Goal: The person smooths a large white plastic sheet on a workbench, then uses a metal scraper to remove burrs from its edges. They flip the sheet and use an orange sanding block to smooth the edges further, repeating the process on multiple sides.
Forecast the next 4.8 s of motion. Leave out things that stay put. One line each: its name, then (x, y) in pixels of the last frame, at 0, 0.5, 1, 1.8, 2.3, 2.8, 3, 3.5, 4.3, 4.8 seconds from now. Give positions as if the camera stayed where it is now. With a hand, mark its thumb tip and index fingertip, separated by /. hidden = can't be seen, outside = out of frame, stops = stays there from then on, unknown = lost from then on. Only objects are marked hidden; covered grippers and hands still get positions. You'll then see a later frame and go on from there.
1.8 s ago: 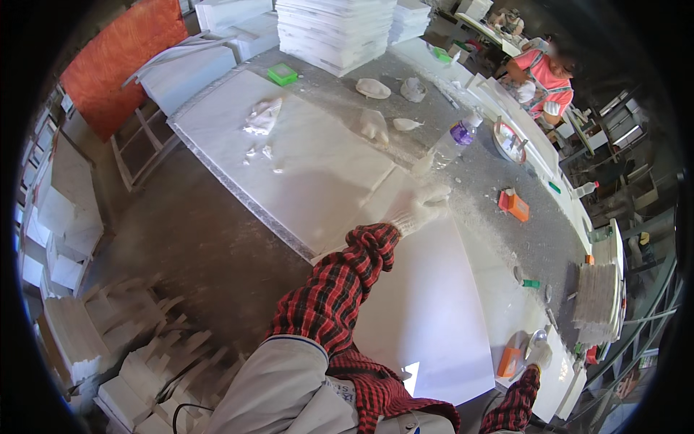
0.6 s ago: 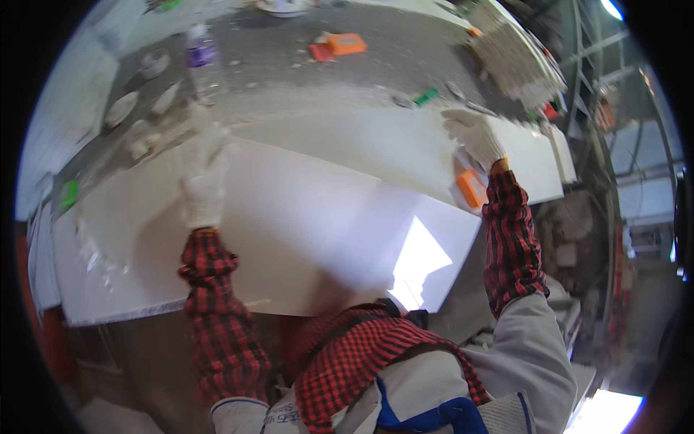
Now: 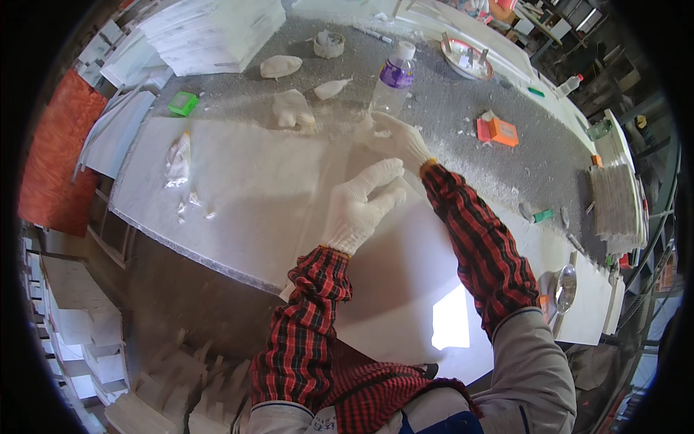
large white rectangular slab: (403, 284) (407, 294) (406, 290) (406, 291) (407, 292) (407, 290) (407, 291) (400, 289) (417, 304) (418, 301)
small white glue squeeze bottle: (367, 126) (433, 155) (436, 203) (426, 197) (424, 196) (439, 188) (461, 167) (455, 156) (463, 158) (463, 158)
left hand: (399, 194)/(393, 166) (393, 189)/(386, 159) (363, 168)/(368, 147) (367, 172)/(374, 153) (367, 172)/(374, 154) (367, 172)/(374, 155) (366, 171)/(372, 154) (360, 176)/(365, 157) (338, 160)/(344, 143) (335, 158)/(342, 143)
right hand: (369, 139)/(373, 116) (428, 167)/(422, 164) (441, 191)/(434, 196) (430, 182)/(424, 190) (427, 183)/(421, 189) (444, 179)/(437, 182) (458, 170)/(452, 166) (449, 157)/(456, 151) (548, 295)/(552, 296) (560, 298)/(557, 296)

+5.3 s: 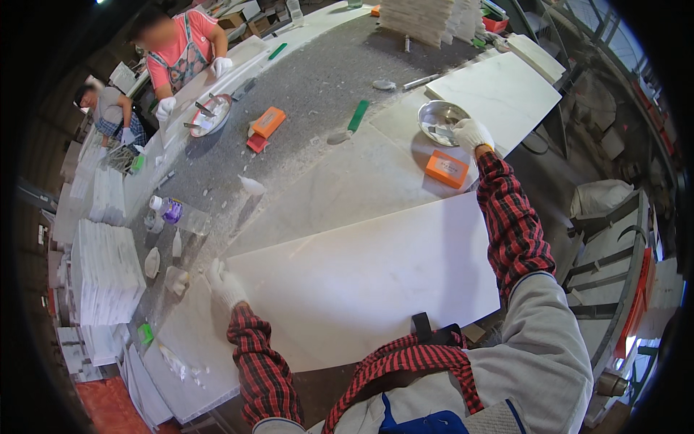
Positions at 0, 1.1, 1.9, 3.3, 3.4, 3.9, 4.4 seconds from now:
large white rectangular slab: (367, 277) (332, 285) stops
flat metal scraper blade: (450, 122) (267, 229) (257, 227) (305, 203) (305, 204) (303, 205) (311, 198)
left hand: (221, 272)/(215, 259) (233, 261)/(227, 251) (231, 261)/(226, 251) (255, 259)/(220, 260) (260, 261)/(225, 261) (234, 266)/(211, 257) (277, 267)/(255, 245)
right hand: (454, 130)/(455, 130) (282, 223)/(284, 224) (269, 222)/(272, 218) (325, 202)/(325, 197) stops

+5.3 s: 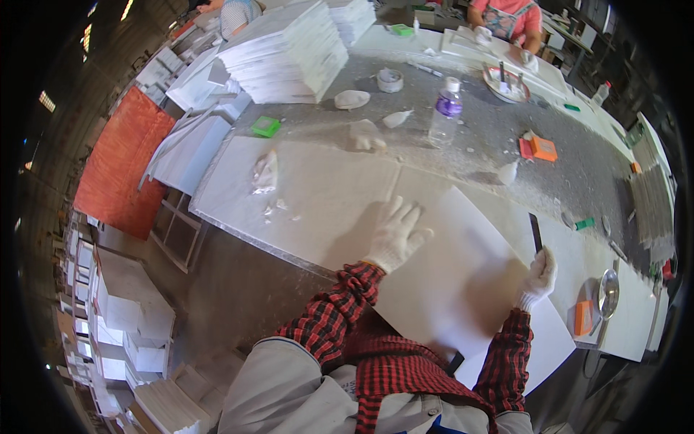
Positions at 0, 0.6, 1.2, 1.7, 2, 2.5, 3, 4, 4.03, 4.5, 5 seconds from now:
flat metal scraper blade: (536, 233) (457, 216) (436, 221) (466, 208) (466, 205) (461, 199) (458, 197) (456, 198) (456, 198) (454, 198) (455, 208)
left hand: (427, 233)/(417, 206) (424, 208)/(422, 192) (412, 204)/(416, 202) (434, 214)/(428, 213) (434, 215)/(426, 216) (433, 218)/(426, 217) (436, 217)/(428, 216) (436, 218)/(426, 218) (436, 218)/(426, 218) (437, 218)/(425, 216) (430, 213)/(425, 217)
right hand: (536, 254)/(539, 248) (472, 237)/(468, 231) (444, 241)/(445, 233) (463, 226)/(471, 211) (462, 223)/(474, 203) (452, 218)/(468, 201) (453, 215)/(466, 198) (454, 218)/(466, 199) (454, 218)/(466, 200) (457, 221)/(463, 199) (435, 241)/(433, 217)

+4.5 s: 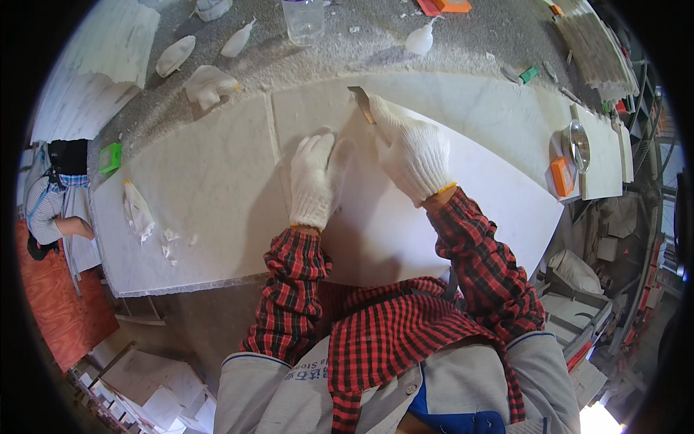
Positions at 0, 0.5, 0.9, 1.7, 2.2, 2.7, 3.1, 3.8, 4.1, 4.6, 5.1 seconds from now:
flat metal scraper blade: (362, 104) (369, 117) (375, 127) (337, 133) (414, 141) (439, 127) (416, 127) (361, 120) (429, 138) (426, 80) (340, 111)
left hand: (351, 141)/(334, 141) (339, 140)/(335, 142) (329, 133)/(327, 135) (349, 142)/(337, 141) (361, 151)/(336, 115) (322, 101)/(286, 70) (359, 140)/(334, 112) (359, 140)/(330, 114) (366, 144)/(337, 125) (356, 162)/(336, 153) (368, 177)/(344, 160)
right hand: (380, 132)/(376, 99) (364, 173)/(346, 143) (380, 159)/(381, 130) (366, 157)/(355, 130) (417, 168)/(422, 138) (433, 157)/(440, 130) (421, 159)/(427, 129) (389, 149)/(383, 120) (447, 160)/(438, 145) (452, 92)/(440, 104) (380, 100)/(372, 114)

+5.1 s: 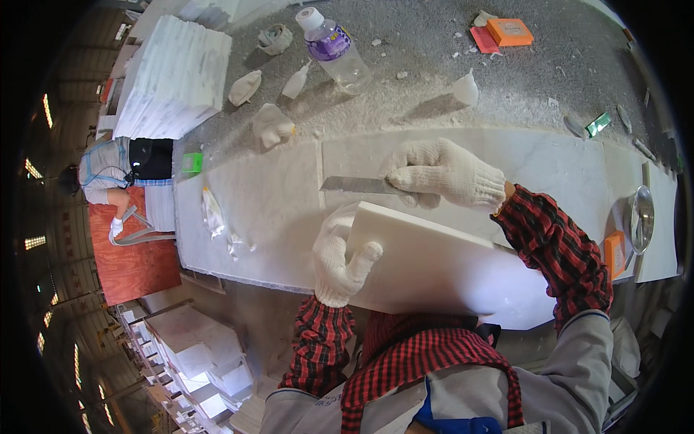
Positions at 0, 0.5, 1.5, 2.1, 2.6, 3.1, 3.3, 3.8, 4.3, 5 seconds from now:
large white rectangular slab: (434, 271) (434, 269) (436, 271) (440, 272) (454, 262) (441, 257) (434, 256) (511, 245) (539, 323) (465, 272)
flat metal scraper blade: (356, 186) (377, 216) (397, 196) (529, 162) (515, 178) (503, 187) (508, 200) hidden hidden hidden
left hand: (380, 243)/(366, 221) (382, 242)/(368, 221) (400, 236)/(378, 235) (395, 220)/(375, 205) (345, 275)/(331, 265) (414, 303)/(431, 290) (409, 304)/(422, 290) (389, 292)/(388, 267) (513, 321)/(514, 247) (523, 245)/(509, 203)
right hand: (392, 178)/(389, 186) (408, 193)/(405, 195) (385, 161)/(394, 170) (554, 178)/(546, 163) (535, 195)/(532, 183) (527, 195)/(521, 183) (536, 208)/(527, 194) (615, 268)/(615, 248) (519, 327)/(523, 313) (436, 289)/(441, 280)

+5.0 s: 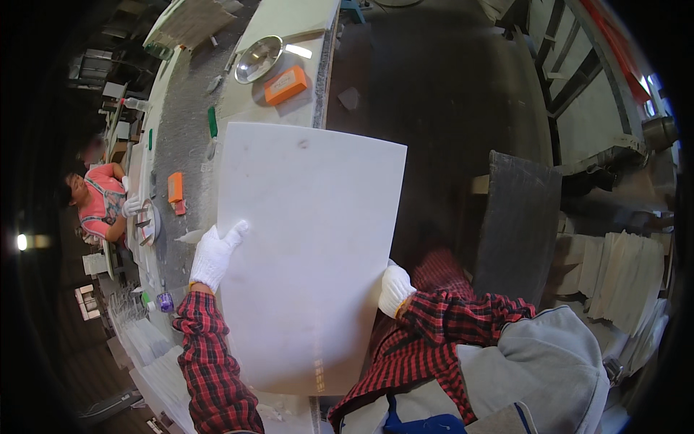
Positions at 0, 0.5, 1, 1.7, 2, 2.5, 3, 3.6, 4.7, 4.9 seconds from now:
large white rectangular slab: (306, 255) (310, 264) (315, 261) (316, 253) (324, 225) (318, 228) (318, 228) (318, 228) (324, 237) (325, 236)
flat metal scraper blade: hidden hidden hidden (391, 230) (392, 158) (301, 66) (270, 52) hidden hidden hidden
flat metal scraper blade: (298, 51) (298, 51) (298, 51) (298, 51) (298, 51) (298, 51) (298, 51) (305, 55) (418, 169) (412, 151)
left hand: (243, 224)/(236, 226) (252, 227)/(248, 230) (262, 227)/(236, 223) (263, 226)/(240, 223) (268, 159)/(248, 163) (274, 160)/(251, 163) (283, 155)/(257, 157) (283, 155)/(257, 155) (269, 158)/(248, 161) (268, 159)/(247, 162)
right hand: (380, 262)/(369, 257) (376, 269)/(367, 265) (378, 268)/(370, 264) (386, 237)/(380, 237) (411, 164)/(399, 166) (328, 67)/(318, 61) (312, 48)/(296, 43) (317, 65)/(312, 59) (411, 172)/(396, 172) (422, 145)/(390, 160)

